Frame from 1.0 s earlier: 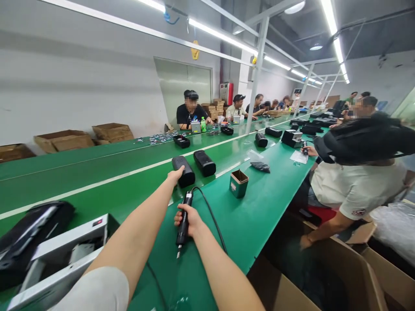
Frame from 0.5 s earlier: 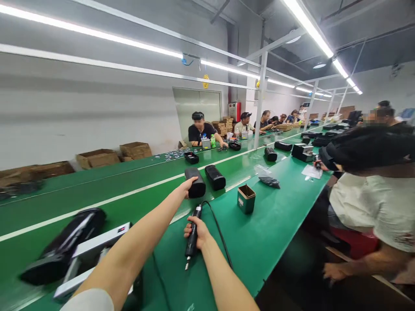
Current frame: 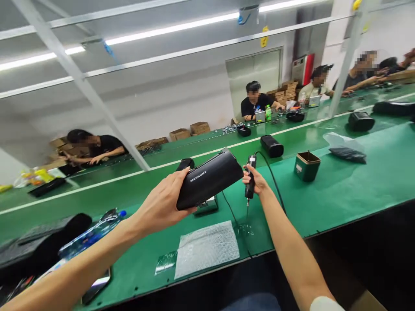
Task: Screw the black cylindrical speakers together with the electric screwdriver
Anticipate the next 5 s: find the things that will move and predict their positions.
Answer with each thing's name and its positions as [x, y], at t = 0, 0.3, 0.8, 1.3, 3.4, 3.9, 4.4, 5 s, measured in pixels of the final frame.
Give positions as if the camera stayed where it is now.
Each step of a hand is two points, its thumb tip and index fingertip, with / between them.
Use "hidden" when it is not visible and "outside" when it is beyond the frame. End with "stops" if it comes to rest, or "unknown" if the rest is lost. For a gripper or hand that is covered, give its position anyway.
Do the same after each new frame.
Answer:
black cylindrical speaker: [209, 179] [198, 195] [206, 230] [200, 248] [197, 243] [201, 254] [198, 249] [205, 245]
black corded electric screwdriver: [243, 184] [239, 187] [293, 227] hidden [131, 185] [156, 185] [166, 170] [179, 151]
left hand: [193, 204]/[191, 168] [186, 225]/[181, 189] [194, 258]/[196, 223] [187, 274]/[177, 228] [190, 270]/[181, 228] [194, 265]/[183, 229] [190, 263]/[184, 228] [191, 269]/[184, 230]

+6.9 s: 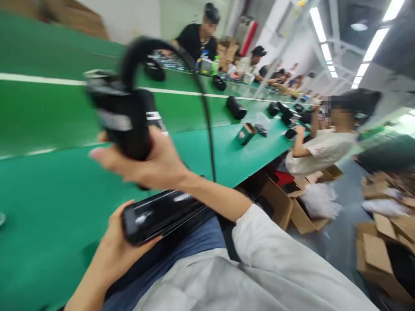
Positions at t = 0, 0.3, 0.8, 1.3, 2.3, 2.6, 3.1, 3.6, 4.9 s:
black cylindrical speaker: [165, 214] [172, 208] [173, 210] [172, 209] [171, 210] [173, 208] [173, 209] stops
black corded electric screwdriver: [126, 125] [182, 80] [147, 83] [194, 114] [204, 130] [204, 131] [148, 75] [148, 79] [216, 135]
right hand: [36, 171]/[92, 146] [120, 74]/[156, 84] [113, 81]/[131, 85] [168, 102]/[182, 97] [178, 142]/[192, 139] [175, 142]/[189, 138] [93, 70]/[130, 85] [101, 76]/[138, 89] [196, 141]/[212, 138]

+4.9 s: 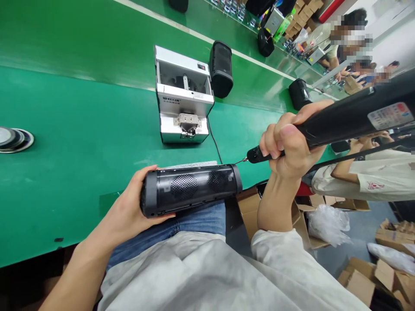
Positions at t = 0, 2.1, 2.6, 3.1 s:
black cylindrical speaker: [192, 188] [185, 199] [186, 196] [194, 188]
left hand: [173, 207]/[157, 167] [182, 210]/[153, 168] [181, 207]/[156, 169] [175, 207]/[150, 165]

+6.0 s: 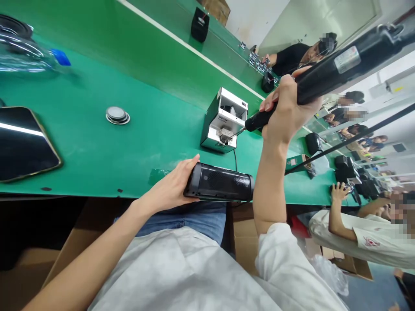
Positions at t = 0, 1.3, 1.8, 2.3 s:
black corded electric screwdriver: [314, 84] hidden [302, 200] [342, 128]

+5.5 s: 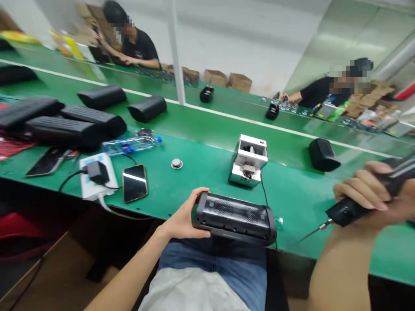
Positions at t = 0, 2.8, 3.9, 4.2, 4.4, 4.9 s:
black cylindrical speaker: [234, 218] [233, 134] stops
black cylindrical speaker: [148, 108] hidden [244, 199] [230, 194] [222, 194] [217, 197]
black corded electric screwdriver: [373, 192] [297, 176] [318, 124] [296, 121] [294, 129] [263, 144]
right hand: [388, 189]/[364, 182] [296, 161]/[292, 167] [281, 124]/[291, 129] [273, 122]/[280, 124] [276, 129]/[283, 127] [257, 131]/[266, 121]

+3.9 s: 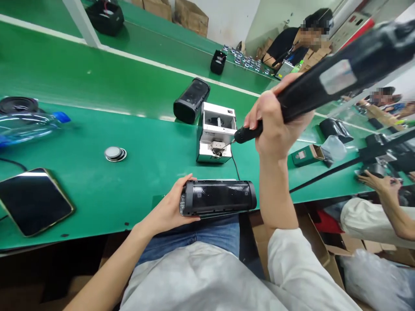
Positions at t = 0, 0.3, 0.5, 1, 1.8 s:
black cylindrical speaker: [218, 197] [200, 198] [188, 201] [181, 206] [181, 204]
black corded electric screwdriver: [311, 91] [280, 84] [277, 97] [243, 131] [199, 146]
right hand: [261, 89]/[272, 98] [247, 85]/[257, 89] [251, 97]/[261, 93] [233, 105]/[251, 84] [185, 132]/[192, 124]

